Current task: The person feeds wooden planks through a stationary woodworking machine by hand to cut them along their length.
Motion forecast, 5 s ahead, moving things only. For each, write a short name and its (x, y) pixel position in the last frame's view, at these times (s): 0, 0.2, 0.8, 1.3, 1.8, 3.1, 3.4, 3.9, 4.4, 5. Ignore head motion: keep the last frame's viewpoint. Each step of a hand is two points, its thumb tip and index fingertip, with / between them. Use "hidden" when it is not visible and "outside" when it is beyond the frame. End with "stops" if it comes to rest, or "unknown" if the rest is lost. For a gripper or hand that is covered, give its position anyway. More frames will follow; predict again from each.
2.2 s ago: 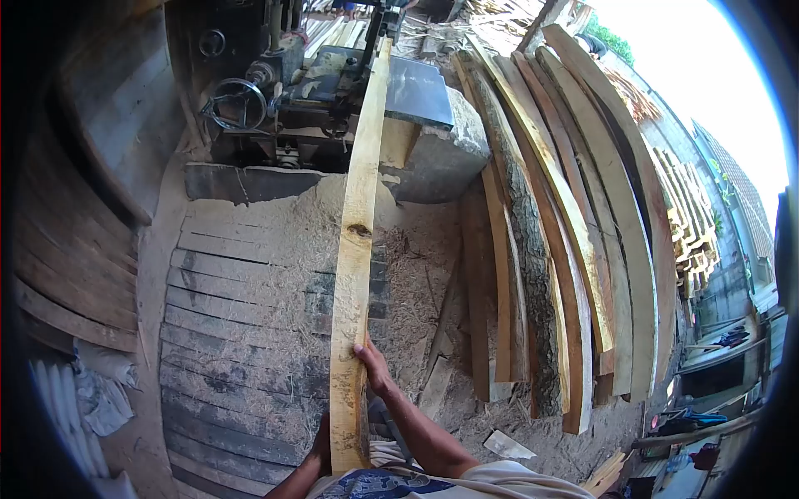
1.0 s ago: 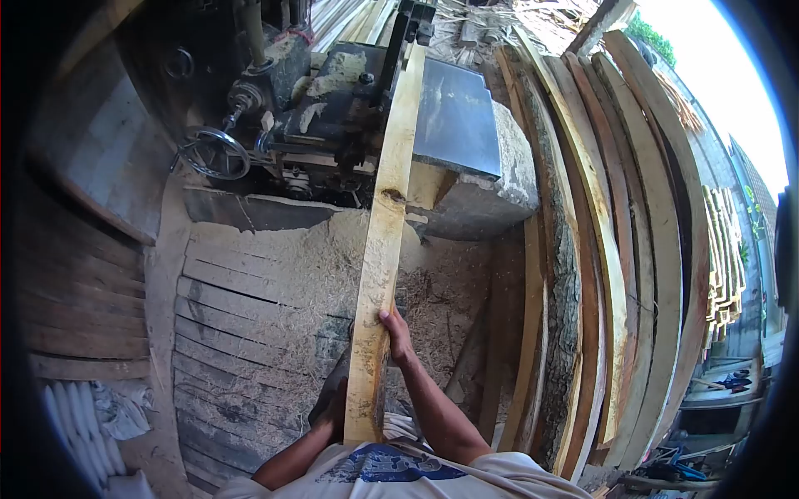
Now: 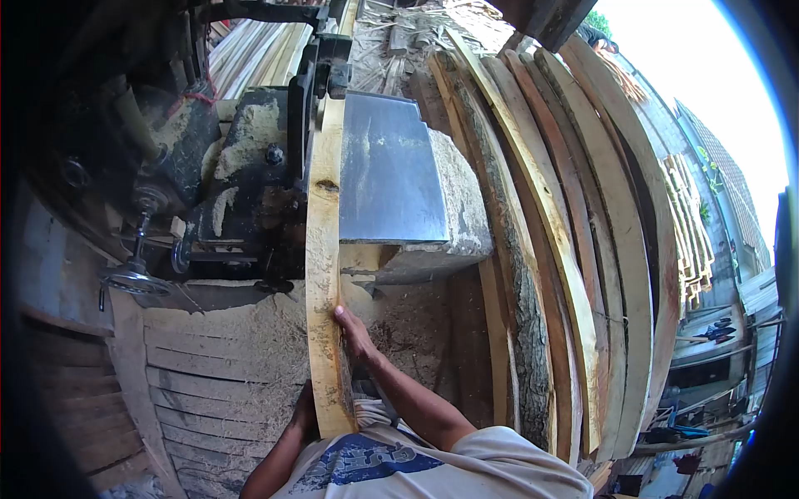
long pale wooden plank with a knot: (325, 206) (325, 185) (328, 168) (327, 170) (378, 81) (378, 81) (378, 81) (378, 81) (371, 359) outside
left hand: (312, 378)/(332, 377) (315, 395)/(315, 369) (310, 322)/(308, 325) (314, 259)/(303, 271) (310, 373)/(302, 377) (311, 436)/(302, 440) (292, 434)/(284, 442) (308, 325)/(303, 318) (371, 470)/(375, 456) outside
right hand: (338, 308)/(331, 302) (338, 322)/(342, 303) (343, 333)/(346, 291) (337, 260)/(342, 258) (333, 240)/(346, 226) (416, 429)/(423, 424) (404, 430)/(412, 422) (419, 449)/(426, 437) (431, 496)/(438, 471) outside

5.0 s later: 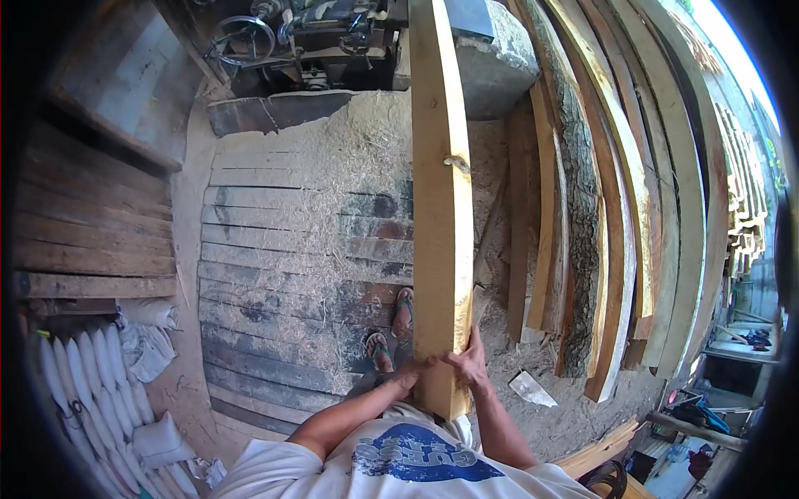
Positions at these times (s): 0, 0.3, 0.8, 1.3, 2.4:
long pale wooden plank with a knot: (441, 187) (445, 212) (454, 157) (446, 150) (403, 326)
left hand: (433, 358)/(439, 361) (439, 377)/(428, 366) (430, 382)/(417, 362) (424, 386)/(415, 372) (378, 453)/(374, 441)
right hand: (443, 356)/(458, 326) (449, 349)/(447, 341) (443, 271)/(467, 240) (445, 222)/(468, 199) (408, 431)/(409, 424)

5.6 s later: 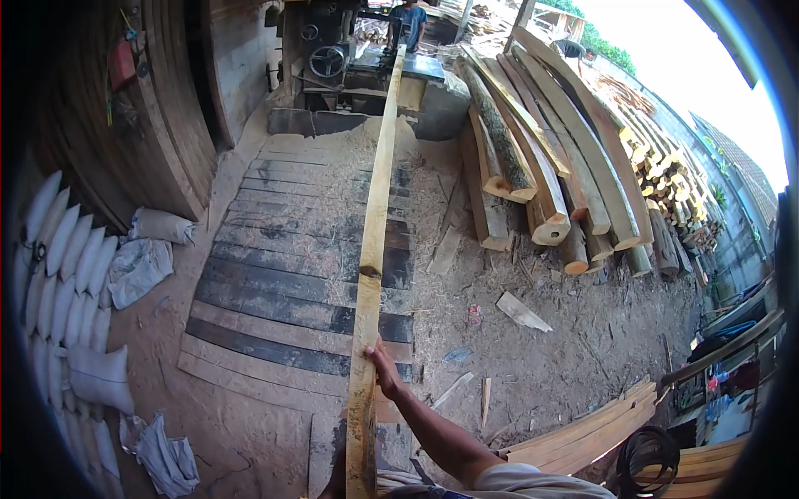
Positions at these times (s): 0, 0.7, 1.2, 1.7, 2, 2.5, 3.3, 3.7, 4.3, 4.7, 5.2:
long pale wooden plank with a knot: (373, 243) (382, 146) (392, 91) (399, 69) (399, 65) (403, 52) (402, 39) (402, 39) (403, 33) stops
right hand: (369, 349)/(376, 333) (374, 265)/(375, 261) (380, 205)/(383, 205) (385, 162)/(388, 168) (387, 145)/(389, 151) (392, 117)/(394, 124) (395, 92)/(393, 98) (395, 88)/(396, 95) (398, 74)/(396, 79) (399, 71)/(400, 77) (400, 65)/(400, 70)

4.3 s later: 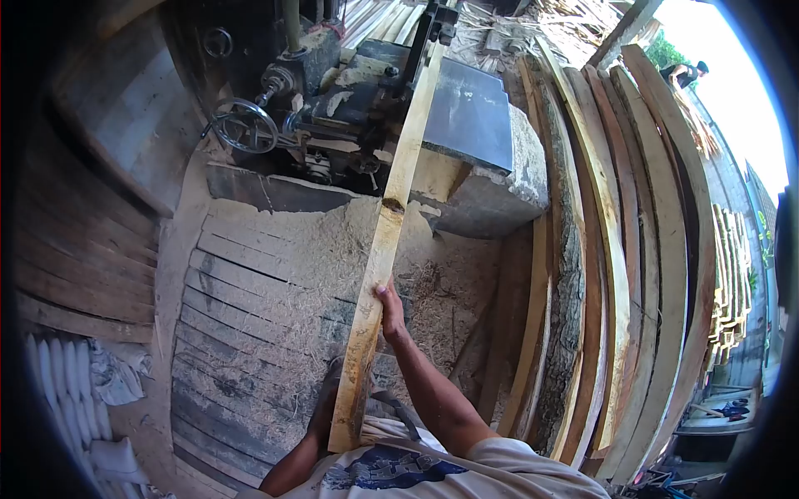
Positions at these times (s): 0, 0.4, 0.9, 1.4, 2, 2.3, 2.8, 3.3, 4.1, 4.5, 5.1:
long pale wooden plank with a knot: (392, 212) (419, 133) (433, 78) (441, 55) (451, 32) (446, 23) (446, 21) (438, 23) stops
left hand: (335, 387)/(354, 388) (343, 338)/(362, 342) (355, 281)/(374, 287) (371, 232)/(389, 239) (394, 178)/(400, 184) (401, 178)/(390, 171) (412, 132)/(400, 137) (409, 170)/(400, 179) (359, 260)/(344, 271) (364, 275)/(350, 286) (353, 270)/(334, 272)
right hand: (380, 286)/(380, 270) (391, 235)/(398, 224) (405, 176)/(407, 175) (417, 154)/(414, 160) (418, 168)/(412, 176) (421, 146)/(412, 156) (420, 137)/(424, 130) (435, 122)/(431, 126) (464, 273)/(463, 278) (436, 292)/(438, 298) (436, 346)/(434, 351)

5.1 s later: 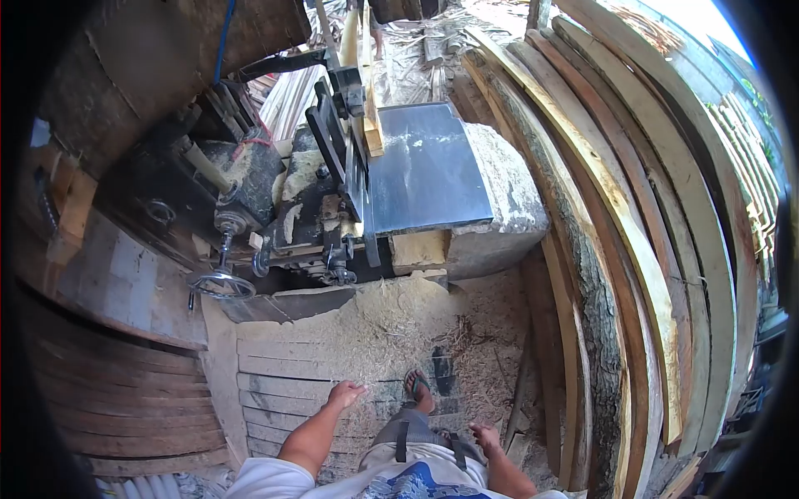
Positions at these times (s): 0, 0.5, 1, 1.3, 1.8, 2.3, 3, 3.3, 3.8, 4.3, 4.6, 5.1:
long pale wooden plank with a knot: (370, 106) (370, 106) (394, 339) (413, 438) outside outside outside outside outside outside outside outside
left hand: (367, 389)/(354, 391) (401, 362)/(377, 349) (429, 484)/(406, 462) outside outside unknown
right hand: (469, 425)/(472, 426) (491, 482)/(490, 481) (466, 476)/(464, 462) outside outside unknown

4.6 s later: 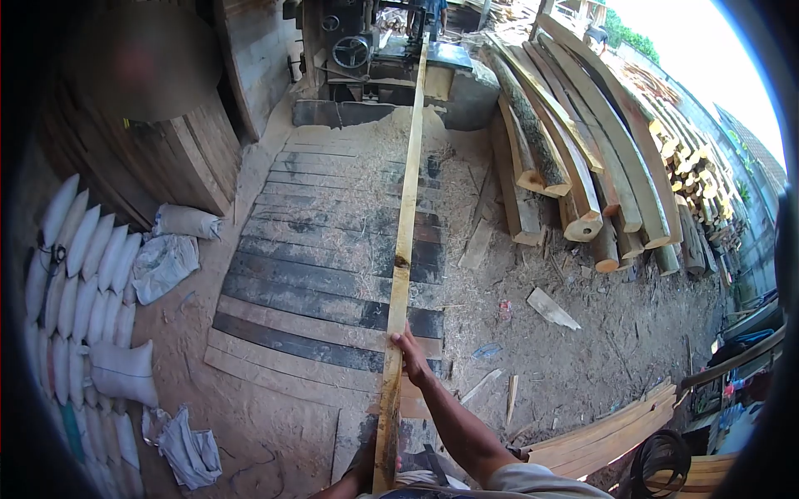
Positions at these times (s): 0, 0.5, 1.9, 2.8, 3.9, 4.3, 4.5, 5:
long pale wooden plank with a knot: (404, 237) (409, 199) (420, 99) (421, 74) (423, 58) (424, 54) stops
left hand: (375, 432)/(397, 441) (380, 388)/(403, 399) (403, 201)/(417, 213) (406, 133)/(419, 146) (413, 97)/(423, 104) (415, 82)/(425, 90) (418, 78)/(425, 81) (418, 69)/(425, 77)
right hand: (395, 335)/(407, 317) (402, 278)/(410, 271) (417, 129)/(421, 138) (418, 88)/(421, 97) (422, 62)/(424, 69) stops

